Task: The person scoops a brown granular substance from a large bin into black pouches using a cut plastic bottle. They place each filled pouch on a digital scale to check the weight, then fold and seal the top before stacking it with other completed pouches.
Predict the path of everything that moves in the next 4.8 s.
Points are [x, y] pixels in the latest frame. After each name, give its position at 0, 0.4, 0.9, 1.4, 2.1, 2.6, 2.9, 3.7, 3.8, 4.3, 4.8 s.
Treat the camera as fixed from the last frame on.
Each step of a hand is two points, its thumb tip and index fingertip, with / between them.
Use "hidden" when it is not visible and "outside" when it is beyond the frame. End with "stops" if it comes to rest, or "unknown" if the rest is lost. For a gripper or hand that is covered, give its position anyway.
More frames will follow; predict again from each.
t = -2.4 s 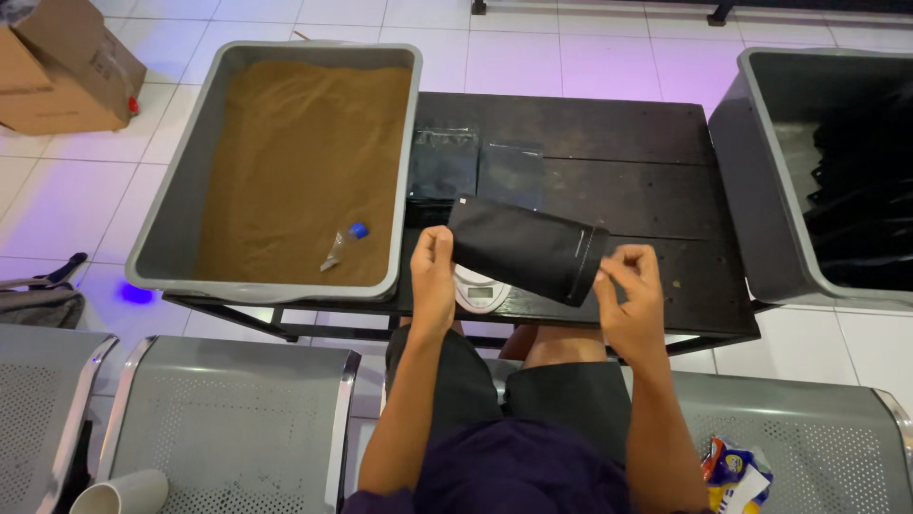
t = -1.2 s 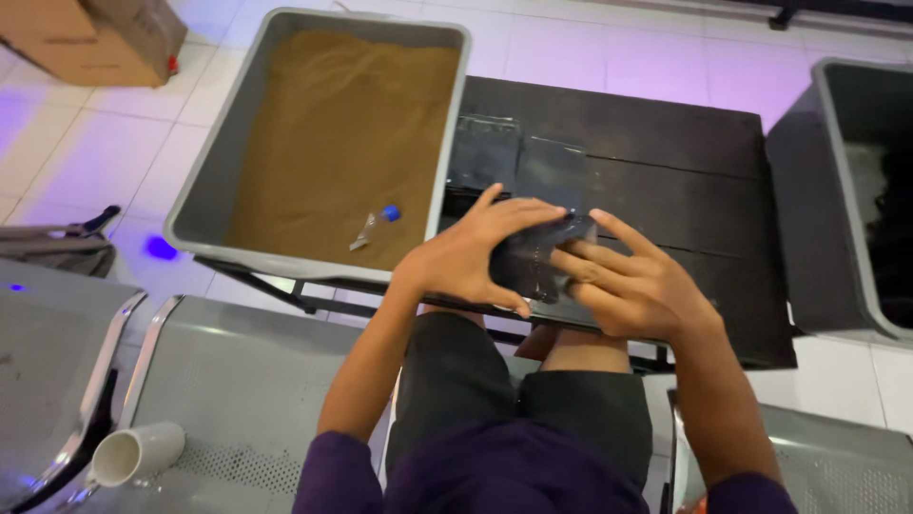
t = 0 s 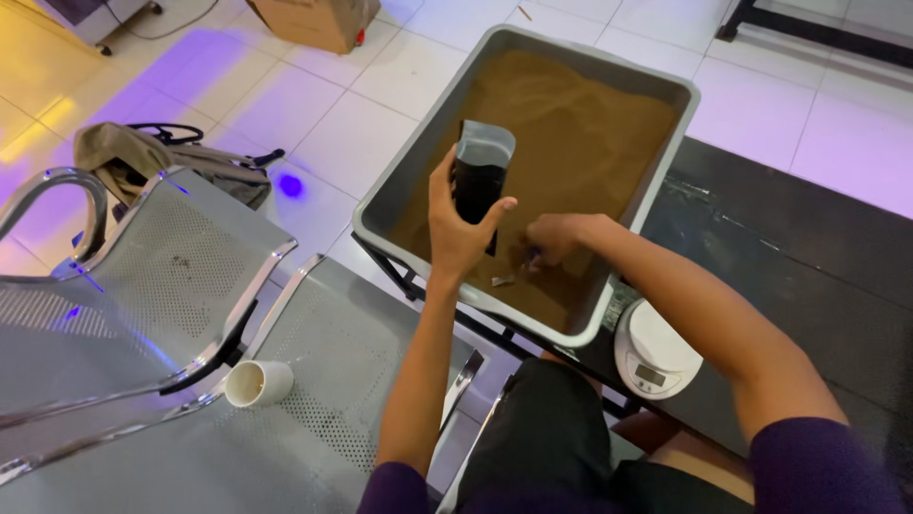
black stand-up pouch: [481, 181] [479, 173] [503, 192] [488, 179] [491, 171] [517, 191] [513, 181] [481, 162] [494, 163] [522, 189] [515, 179]
cut plastic bottle scoop with blue cap: [518, 268] [519, 256] [585, 134] [586, 128] [559, 205] [573, 150] [558, 137] [550, 213] [575, 192] [591, 140] [598, 146]
left hand: [516, 200]/[454, 145] [515, 194]/[451, 142] [536, 224]/[499, 160] [522, 196]/[469, 152] [527, 190]/[466, 145] [552, 224]/[517, 154] [544, 209]/[498, 150] [517, 179]/[449, 137] [527, 187]/[464, 138] [549, 220]/[515, 160] [542, 209]/[499, 151]
right hand: [529, 273]/[536, 261] [538, 271]/[537, 251] [619, 151]/[610, 118] [637, 119]/[603, 109] [582, 211]/[571, 190] [612, 144]/[595, 126] [603, 130]/[588, 126] [566, 224]/[559, 204] [592, 199]/[584, 176] [632, 143]/[610, 116] [635, 137]/[619, 127]

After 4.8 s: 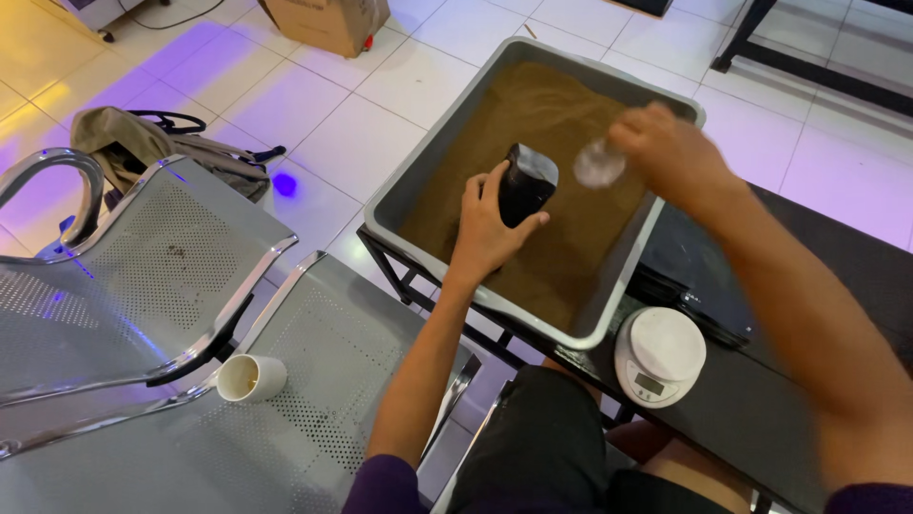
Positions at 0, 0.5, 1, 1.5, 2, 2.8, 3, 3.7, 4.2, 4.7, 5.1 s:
black stand-up pouch: [521, 190] [517, 185] [523, 186] [525, 198] [506, 178] [515, 187] [521, 191] [507, 182] [496, 177] [526, 197] [525, 204]
cut plastic bottle scoop with blue cap: [602, 163] [546, 271] [620, 156] [562, 155] [539, 222] [596, 139] [594, 128] [579, 169] [527, 233] [614, 164] [551, 166]
left hand: [546, 220]/[506, 162] [545, 210]/[500, 156] [546, 214]/[508, 160] [554, 226]/[517, 165] [538, 196]/[482, 148] [544, 211]/[497, 157] [544, 215]/[506, 162] [538, 197]/[486, 152] [529, 193]/[477, 151] [549, 226]/[512, 170] [547, 231]/[516, 174]
right hand: [637, 157]/[622, 146] [568, 288]/[556, 274] [642, 172]/[628, 148] [605, 148]/[579, 140] [566, 203]/[556, 202] [622, 156]/[614, 123] [627, 146]/[613, 114] [613, 166]/[597, 152] [533, 247]/[528, 223] [638, 183]/[634, 149] [579, 174]/[568, 160]

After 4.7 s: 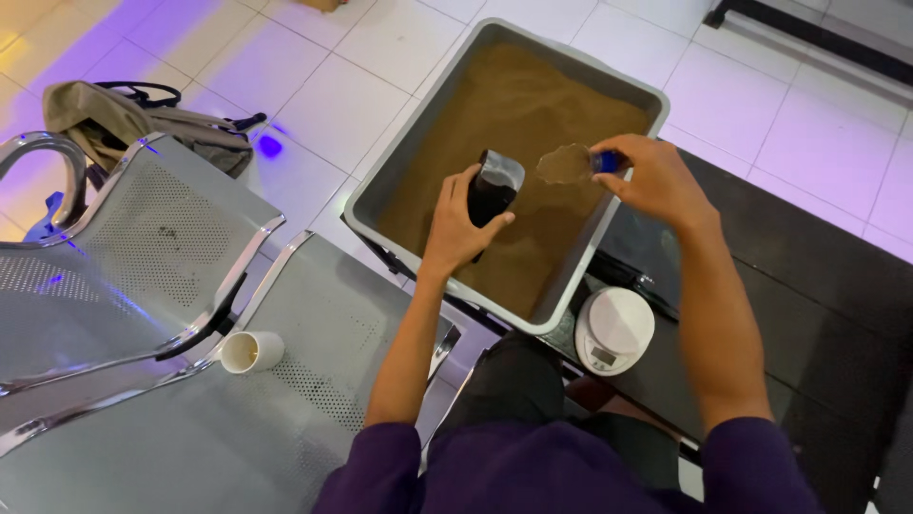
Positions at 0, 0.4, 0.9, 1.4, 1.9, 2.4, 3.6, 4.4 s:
black stand-up pouch: [492, 194] [492, 200] [480, 186] [475, 185] [489, 181] [485, 180] [746, 353] [740, 382]
cut plastic bottle scoop with blue cap: [575, 164] [515, 166] [542, 165] [513, 201] [555, 121] [552, 162] [512, 232] [512, 232]
left hand: [514, 223]/[480, 167] [512, 226]/[484, 171] [509, 206]/[464, 156] [507, 207]/[452, 154] [515, 208]/[472, 154] [513, 205]/[466, 153] [721, 331]/[742, 330] [718, 359]/[739, 346]
right hand: [597, 181]/[595, 149] [542, 173]/[531, 161] [568, 173]/[556, 151] [523, 213]/[518, 193] [579, 135]/[576, 102] [573, 166]/[561, 149] [755, 375]/[763, 374] [741, 398]/[760, 392]

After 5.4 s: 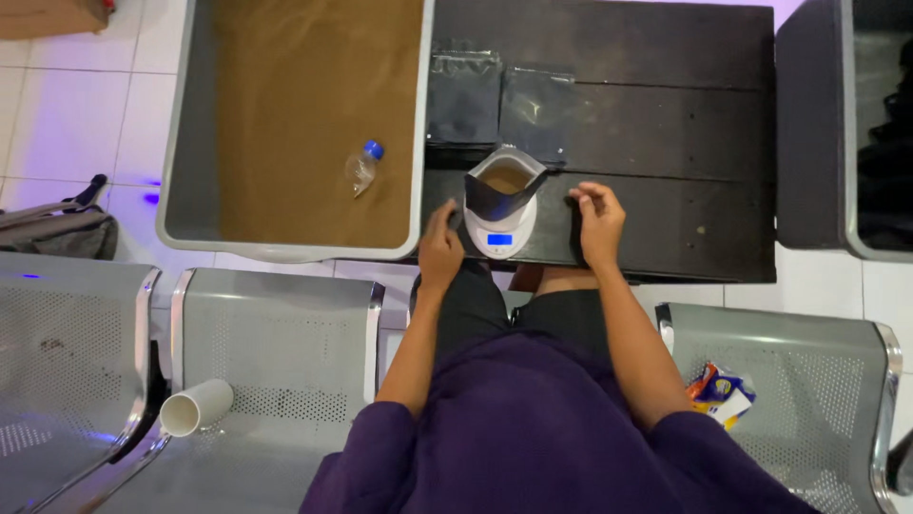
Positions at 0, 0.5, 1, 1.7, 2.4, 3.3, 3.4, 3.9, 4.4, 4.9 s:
black stand-up pouch: [504, 187] [504, 187] [497, 172] [402, 146] [403, 151] [447, 152] [473, 154] [505, 185] stops
left hand: [445, 229]/[452, 197] [450, 215]/[447, 195] [464, 194]/[468, 188] [420, 182]/[424, 173] [425, 180]/[429, 173] [429, 185]/[417, 162] [437, 191]/[434, 171] [463, 199]/[469, 181] [444, 212]/[451, 194] [451, 209]/[450, 189]
right hand: [583, 199]/[579, 186] [554, 203]/[553, 192] [526, 186]/[530, 183] [433, 182]/[427, 122] [431, 182]/[416, 122] [494, 167]/[493, 159] [500, 174]/[504, 169] [528, 201]/[531, 185] [556, 200]/[555, 187] [543, 201]/[545, 187]

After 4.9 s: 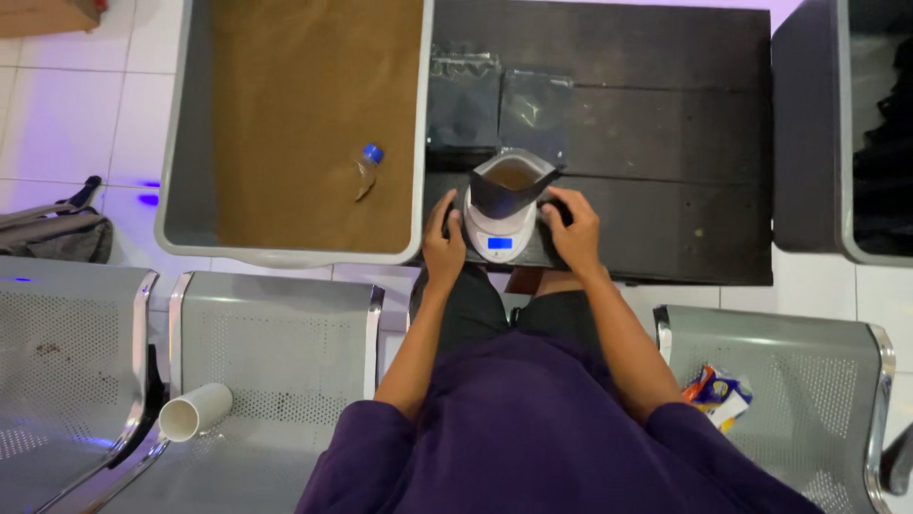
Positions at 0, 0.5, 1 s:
black stand-up pouch: [509, 187] [477, 164] [418, 157]
left hand: [453, 210]/[452, 190] [460, 187]/[469, 182] [432, 184]/[434, 171]
right hand: [544, 202]/[547, 189] [515, 194]/[521, 170] [455, 186]/[457, 127]

